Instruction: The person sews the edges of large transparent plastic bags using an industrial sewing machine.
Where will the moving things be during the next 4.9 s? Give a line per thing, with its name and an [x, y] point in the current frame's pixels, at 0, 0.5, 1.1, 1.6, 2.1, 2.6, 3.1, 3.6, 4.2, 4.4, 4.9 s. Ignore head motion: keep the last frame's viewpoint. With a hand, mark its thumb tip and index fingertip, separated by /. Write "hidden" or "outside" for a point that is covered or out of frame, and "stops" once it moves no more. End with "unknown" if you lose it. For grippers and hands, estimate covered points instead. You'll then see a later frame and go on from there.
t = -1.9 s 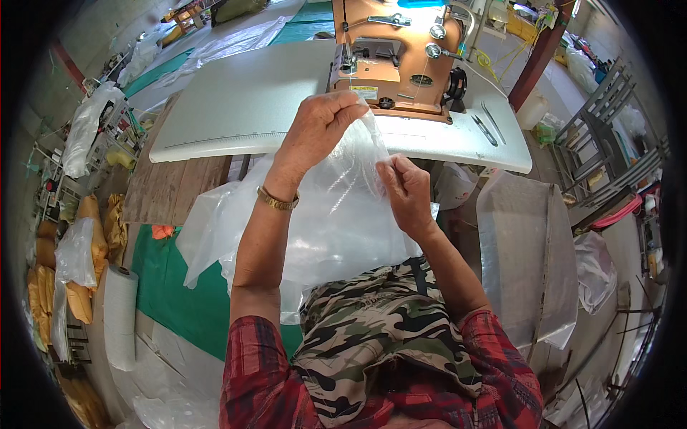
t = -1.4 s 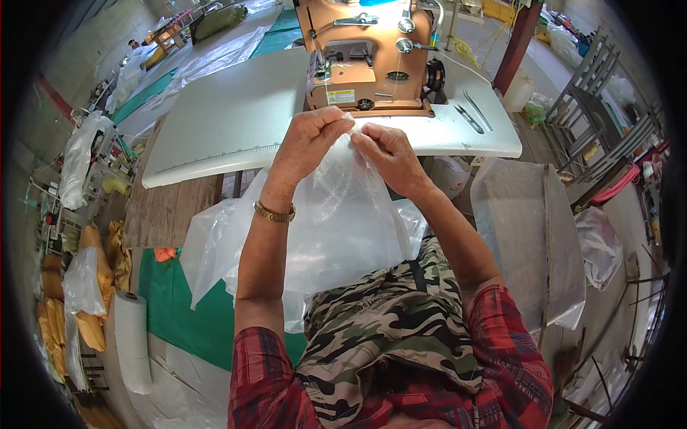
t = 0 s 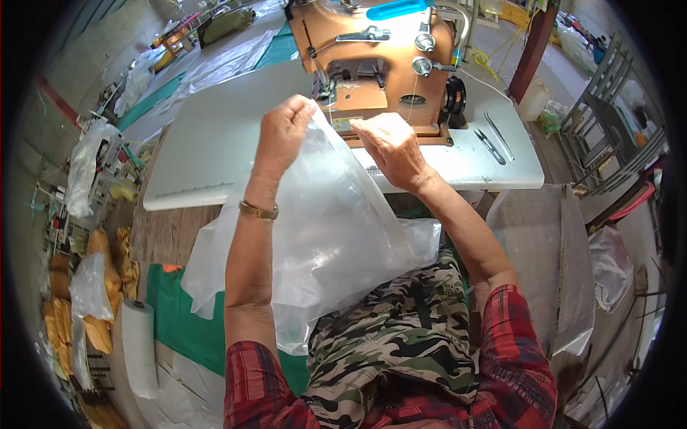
large transparent plastic bag: [317, 220] [315, 213] [312, 211] [309, 217] [306, 212] stops
left hand: [314, 108]/[310, 114] [324, 107]/[322, 116] [314, 99]/[308, 100] [313, 105]/[307, 104] [312, 101]/[307, 99] [313, 99]/[307, 95] [314, 97]/[309, 94] [315, 93]/[310, 92] [315, 89]/[310, 88] [308, 103]/[302, 92] [330, 319]/[295, 295]
right hand: [362, 140]/[354, 125] [337, 131]/[328, 121] [332, 116]/[331, 112] [333, 115]/[333, 112] [328, 114]/[328, 111] [329, 115]/[328, 110] [329, 119]/[328, 112] [333, 115]/[331, 107] [333, 114]/[334, 103] [332, 114]/[332, 104] [338, 116]/[335, 98]

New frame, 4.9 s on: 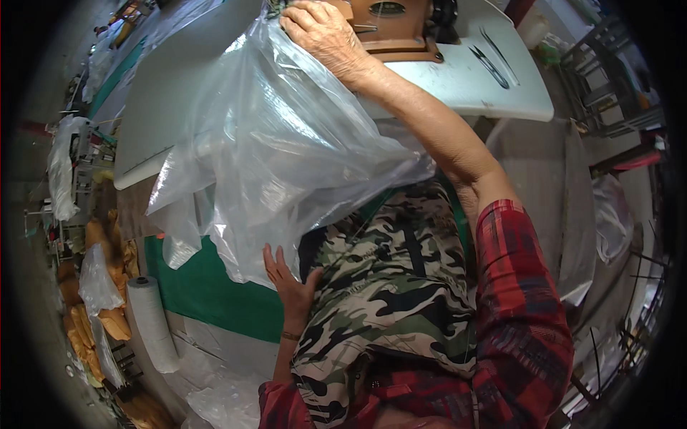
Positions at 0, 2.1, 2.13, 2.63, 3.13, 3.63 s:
large transparent plastic bag: [274, 150] [214, 207] [214, 206] [209, 200] [208, 193] [209, 194]
left hand: [318, 267]/[278, 246] [302, 204]/[280, 188] [299, 204]/[280, 188] [282, 216]/[278, 199] [298, 212]/[296, 206] [286, 215]/[285, 191]
right hand: [298, 36]/[292, 16] [282, 257]/[283, 246] [282, 257]/[283, 245] [301, 105]/[287, 122] [286, 41]/[291, 76] [284, 45]/[275, 76]

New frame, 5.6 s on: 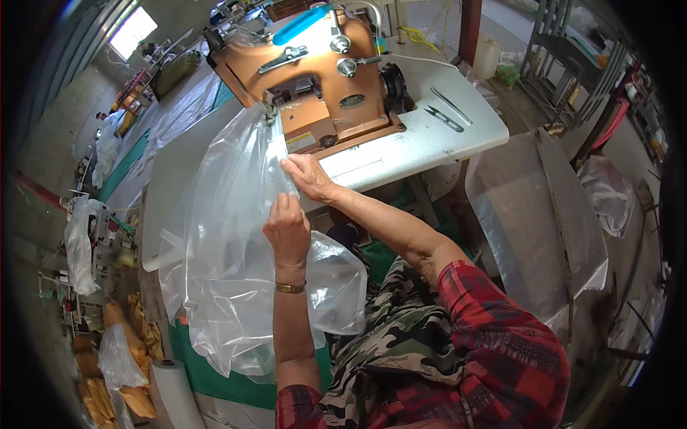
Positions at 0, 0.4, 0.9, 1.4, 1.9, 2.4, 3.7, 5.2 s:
large transparent plastic bag: [247, 247] [254, 242] [269, 236] [283, 236] [285, 228] [258, 238] [291, 233] [266, 248]
black thread snips: [444, 118] [444, 118] [444, 118] [444, 118] [444, 118] [453, 105] [286, 140] [264, 109]
left hand: [298, 208]/[296, 206] [293, 180]/[290, 177] [249, 108]/[248, 99] [255, 115]/[257, 109] [254, 117]/[253, 110] [260, 113]/[255, 101] [262, 112]/[260, 108] [261, 105]/[259, 108]
right hand: [281, 161]/[292, 172] [282, 157]/[294, 170] [287, 160]/[302, 172] [294, 159]/[310, 172] [447, 119]/[455, 108] [467, 121]/[470, 117] [305, 143]/[301, 121] [282, 104]/[291, 100]

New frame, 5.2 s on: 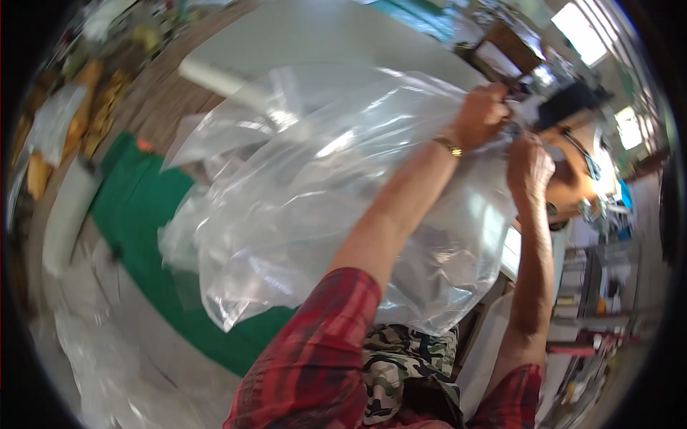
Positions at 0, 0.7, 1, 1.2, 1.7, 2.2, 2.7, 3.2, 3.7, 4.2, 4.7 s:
large transparent plastic bag: [338, 193] [330, 205] [345, 199] [395, 210] [368, 211] [420, 237] [406, 238] [360, 191] [371, 208] [368, 212] [291, 153]
black thread snips: [515, 130] [555, 233] [544, 243] [541, 246] [542, 242] [543, 245] [545, 254] stops
left hand: [508, 118]/[505, 116] [503, 97]/[497, 97] [489, 93]/[488, 93] [469, 81]/[465, 77] [450, 54]/[445, 47] [377, 302]/[382, 285] [292, 299]/[292, 294] [328, 280]/[327, 266] [390, 290]/[399, 274] [389, 247]/[392, 221] [230, 205]/[236, 183]
right hand: [520, 141]/[521, 145] [552, 237]/[560, 231] [541, 247]/[546, 246] [535, 247]/[540, 249] [531, 242]/[535, 245] [539, 242]/[546, 241] [475, 271]/[474, 265] [438, 315]/[414, 306] [468, 313]/[433, 297] [494, 318]/[472, 309] [393, 305]/[355, 308]

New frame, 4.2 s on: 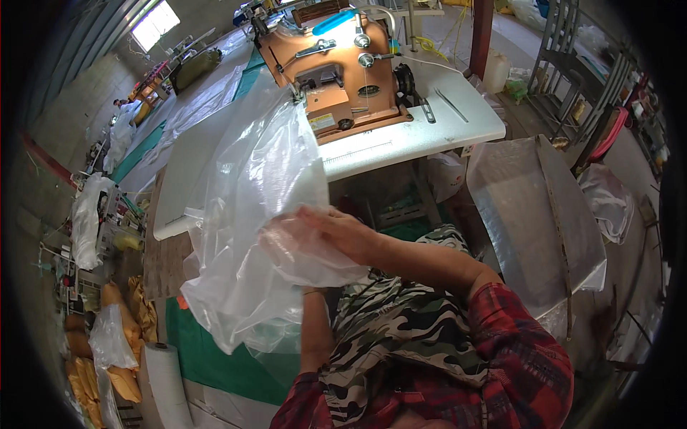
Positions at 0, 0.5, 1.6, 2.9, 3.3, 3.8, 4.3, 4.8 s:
large transparent plastic bag: [258, 220] [236, 227] [260, 239] [267, 226] [270, 233] [274, 253] [274, 255] [266, 243]
left hand: [328, 226]/[316, 210] [237, 281]/[231, 266] [326, 225]/[313, 205] [239, 242]/[240, 242] [166, 311]/[168, 310] [144, 382]/[147, 383] [123, 406]/[124, 409] [331, 240]/[323, 226]
right hand: [311, 207]/[284, 217] [303, 255]/[289, 274] [314, 262]/[316, 264] [323, 247]/[317, 258] [325, 245]/[320, 253] [342, 224]/[339, 229] [343, 227]/[341, 235] [338, 253]/[336, 261]

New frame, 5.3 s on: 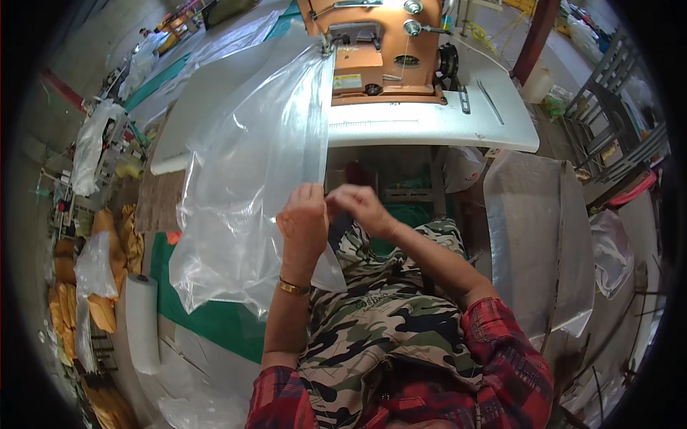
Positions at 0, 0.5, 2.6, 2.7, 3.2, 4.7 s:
large transparent plastic bag: [258, 182] [262, 175] [263, 182] [263, 188] [255, 178] [254, 153]
left hand: [320, 200]/[320, 195] [336, 200]/[336, 203] [327, 192]/[316, 186] [340, 224]/[326, 212] [314, 213]/[308, 203] [323, 142]/[325, 141]
right hand: [338, 195]/[329, 202] [320, 85]/[330, 98] [335, 211]/[321, 203] [334, 217]/[323, 205] [324, 214]/[313, 201] [323, 87]/[329, 102]

